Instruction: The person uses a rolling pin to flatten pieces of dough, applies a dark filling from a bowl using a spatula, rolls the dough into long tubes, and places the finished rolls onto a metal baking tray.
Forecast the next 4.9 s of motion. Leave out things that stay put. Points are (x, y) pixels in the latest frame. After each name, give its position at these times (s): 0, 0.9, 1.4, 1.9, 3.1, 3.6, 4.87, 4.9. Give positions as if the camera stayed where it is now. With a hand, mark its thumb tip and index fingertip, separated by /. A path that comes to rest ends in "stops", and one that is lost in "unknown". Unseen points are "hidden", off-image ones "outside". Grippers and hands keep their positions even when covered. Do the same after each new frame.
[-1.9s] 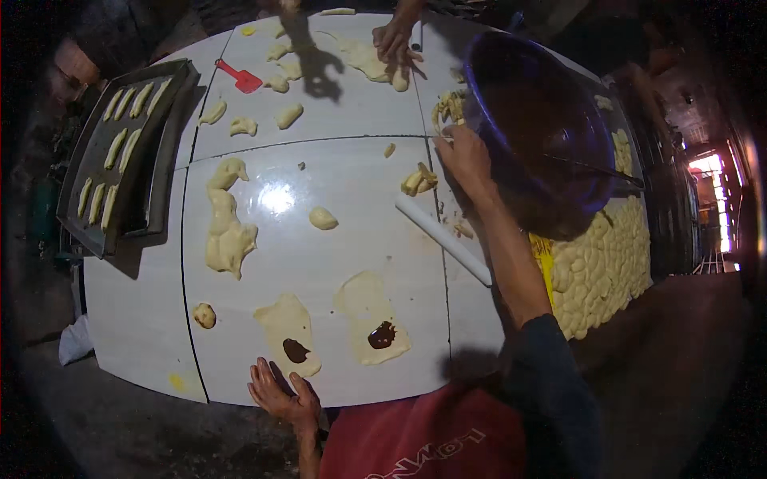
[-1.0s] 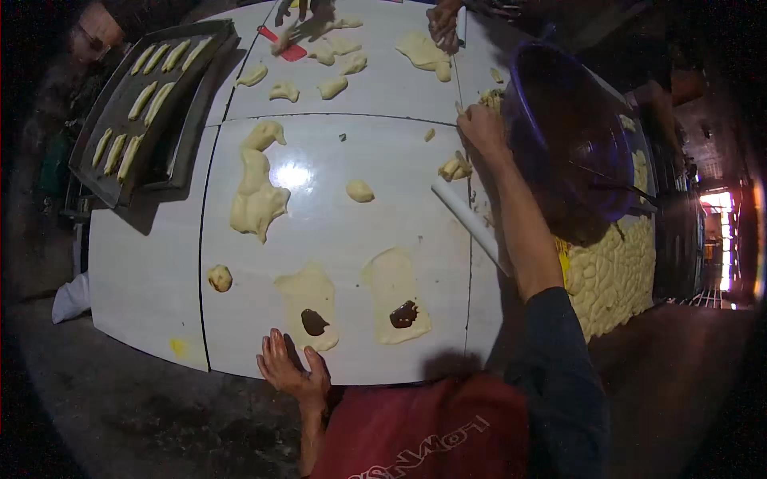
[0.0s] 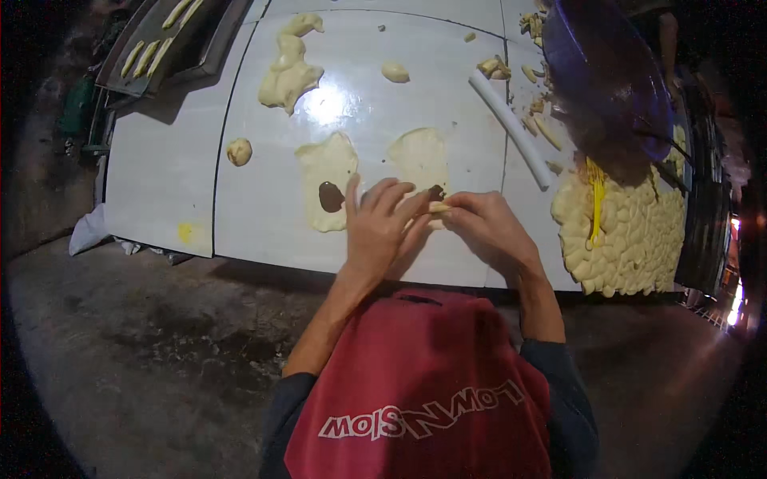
dough sheet with dark filling: (419, 165) (419, 165) (428, 177) (426, 173) (424, 162) (423, 159) (421, 145) (421, 143)
left hand: (422, 216)/(424, 191) (417, 211)/(421, 188) (411, 232)/(417, 221) (395, 192)/(397, 186) (399, 172)/(396, 169) (401, 186)/(405, 176) (406, 162)/(409, 152) (407, 162)/(410, 152)
right hand: (450, 210)/(446, 210) (492, 179)/(493, 168) (450, 227)/(449, 211) (459, 183)/(457, 176) (441, 178)/(450, 173) (459, 176)/(454, 164) (446, 162)/(440, 139) (446, 162)/(439, 139)

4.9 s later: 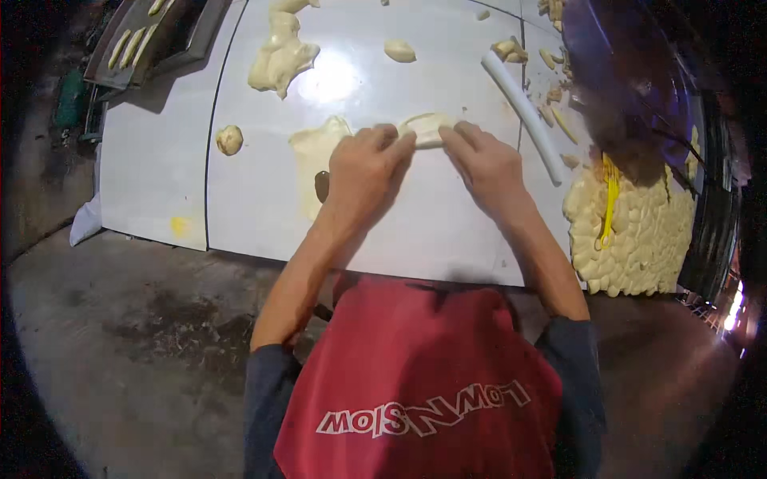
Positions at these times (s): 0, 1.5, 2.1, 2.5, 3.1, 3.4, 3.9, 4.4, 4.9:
dough sheet with dark filling: (425, 132) (453, 211) stops
banana slice: hidden hidden hidden hidden (512, 62) (508, 59) (512, 60) (336, 193) (336, 195)
left hand: (409, 152)/(412, 140) (412, 217)/(422, 192) (368, 217)/(369, 193) (380, 209)/(387, 181) (359, 210)/(355, 185) (353, 214)/(349, 189) (298, 218)/(291, 200) (305, 220)/(297, 202) (324, 226)/(321, 212)
right hand: (452, 152)/(445, 127) (477, 193)/(478, 175) (516, 85)/(518, 76) (531, 64)/(535, 59) (524, 49)/(530, 48) (520, 48)/(527, 45) (519, 58)/(521, 57) (349, 195)/(351, 186) (357, 212)/(351, 194)

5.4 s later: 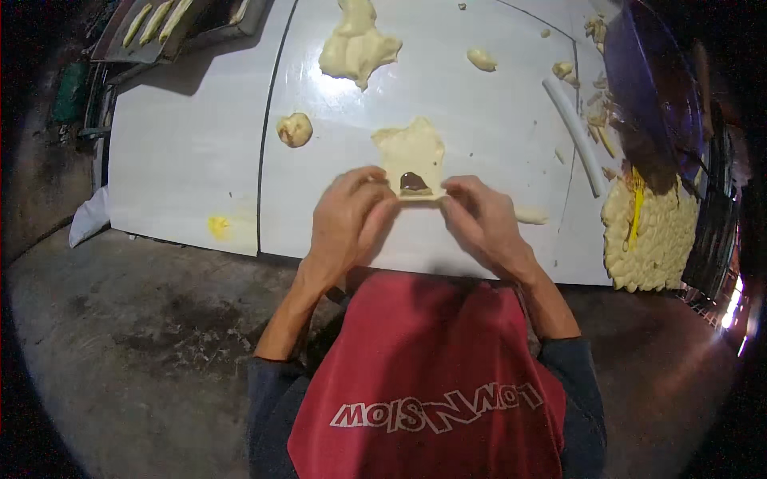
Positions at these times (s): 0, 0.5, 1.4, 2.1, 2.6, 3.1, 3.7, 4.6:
dough sheet with dark filling: (411, 163) (411, 160) (410, 152) (409, 146) (413, 146) (412, 139) (410, 132) (406, 119)
left hand: (386, 198)/(383, 190) (396, 202)/(400, 184) (393, 194)/(397, 175) (386, 171)/(392, 152) (407, 180)/(395, 130) (396, 159)/(401, 136) (388, 140)/(391, 119) (380, 135)/(376, 111)
right hand: (446, 205)/(446, 190) (433, 207)/(430, 182) (431, 189)/(428, 165) (439, 175)/(437, 156) (430, 163)/(427, 126) (439, 155)/(434, 135) (434, 138)/(426, 113) (438, 124)/(433, 107)

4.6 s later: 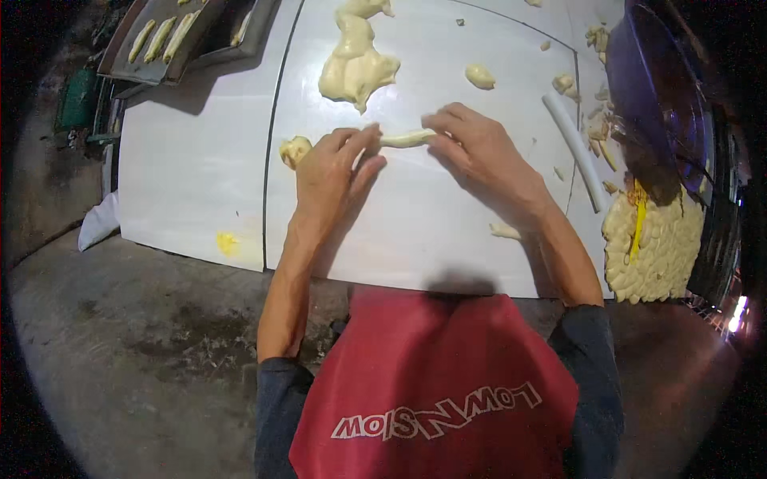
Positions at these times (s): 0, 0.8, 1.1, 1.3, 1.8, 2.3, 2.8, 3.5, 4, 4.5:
dough sheet with dark filling: (506, 231) (506, 231) (506, 231) (506, 231) (500, 224) (506, 215) (505, 218) (507, 216) (515, 215) (509, 193)
dough sheet with dark filling: (405, 139) (521, 204) (523, 208) (516, 206) (512, 204) (516, 202) (513, 203) (514, 204) (522, 203) (510, 184)
left hand: (380, 155)/(376, 131) (506, 206)/(502, 198) (509, 213)/(507, 203) (500, 211)/(504, 197) (484, 227)/(487, 214) (486, 215)/(488, 192) (490, 218)/(491, 213) (489, 215)/(487, 205) (492, 210)/(506, 190) (472, 200)/(468, 191)
right hand: (437, 144)/(432, 126) (540, 209)/(535, 196) (542, 217)/(539, 202) (534, 219)/(538, 198) (527, 238)/(533, 221) (529, 229)/(539, 211) (521, 233)/(528, 218) (531, 228)/(534, 217) (532, 225)/(539, 196) (533, 192)/(530, 166)

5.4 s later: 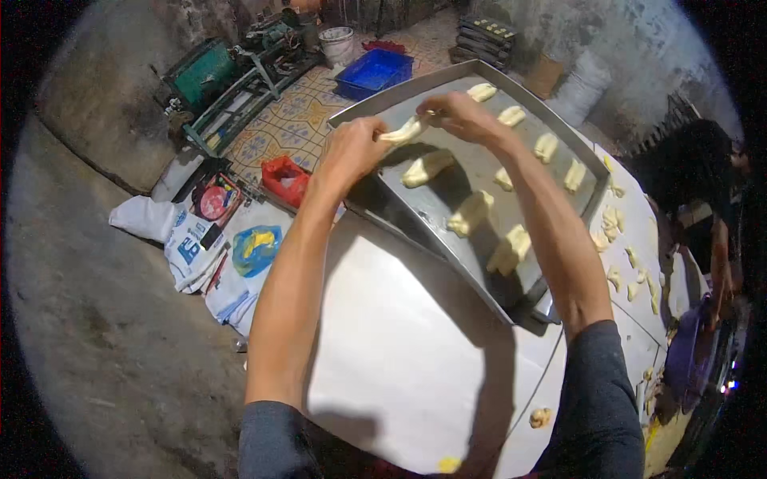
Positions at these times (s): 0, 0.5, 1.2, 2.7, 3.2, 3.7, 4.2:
dough sheet with dark filling: (400, 127) (397, 132) (407, 126) (416, 137) stops
left hand: (387, 143)/(384, 129) (378, 142)/(378, 132) (395, 137)/(387, 132) (386, 459)/(373, 434) (469, 440)/(465, 414) (576, 356)/(572, 324) (591, 311)/(588, 277)
right hand: (427, 119)/(419, 109) (406, 111)/(412, 110) (414, 107)/(418, 105) (540, 460)/(575, 437) (563, 452)/(592, 437) (610, 360)/(608, 348) (598, 302)/(596, 294)

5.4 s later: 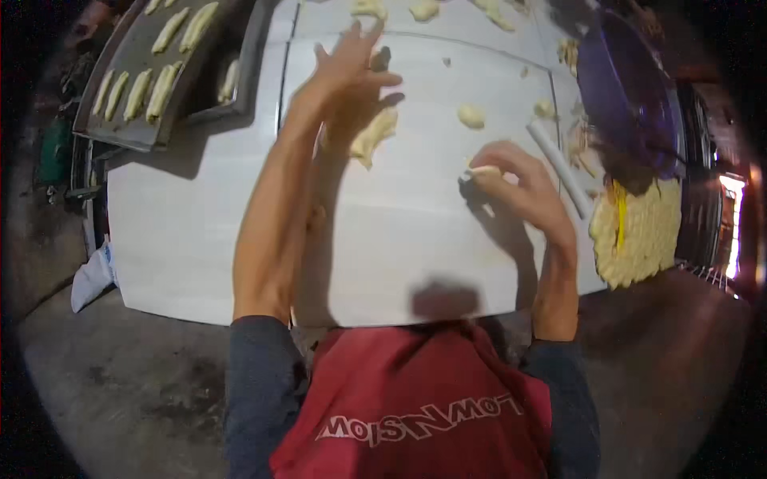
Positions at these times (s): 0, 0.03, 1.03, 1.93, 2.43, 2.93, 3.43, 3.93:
small piece of dough: (483, 174) (478, 185) (442, 246) (440, 237) stops
white rolling pin: (561, 168) (561, 168) (561, 168) (561, 168) (499, 199) (446, 201) (448, 239) (445, 279)
left hand: (394, 76)/(380, 28) (391, 77)/(374, 23) (441, 290)/(430, 238) (429, 282)/(407, 237) (430, 279)/(402, 240) (414, 156)/(394, 116) (434, 207)/(425, 157) (434, 290)/(411, 249)
right hand: (483, 180)/(476, 160) (475, 193)/(471, 175) (444, 298)/(444, 236) (530, 207)/(545, 182) (526, 222)/(532, 199) (465, 158)/(477, 122) (463, 248)/(459, 214) (467, 276)/(459, 255)

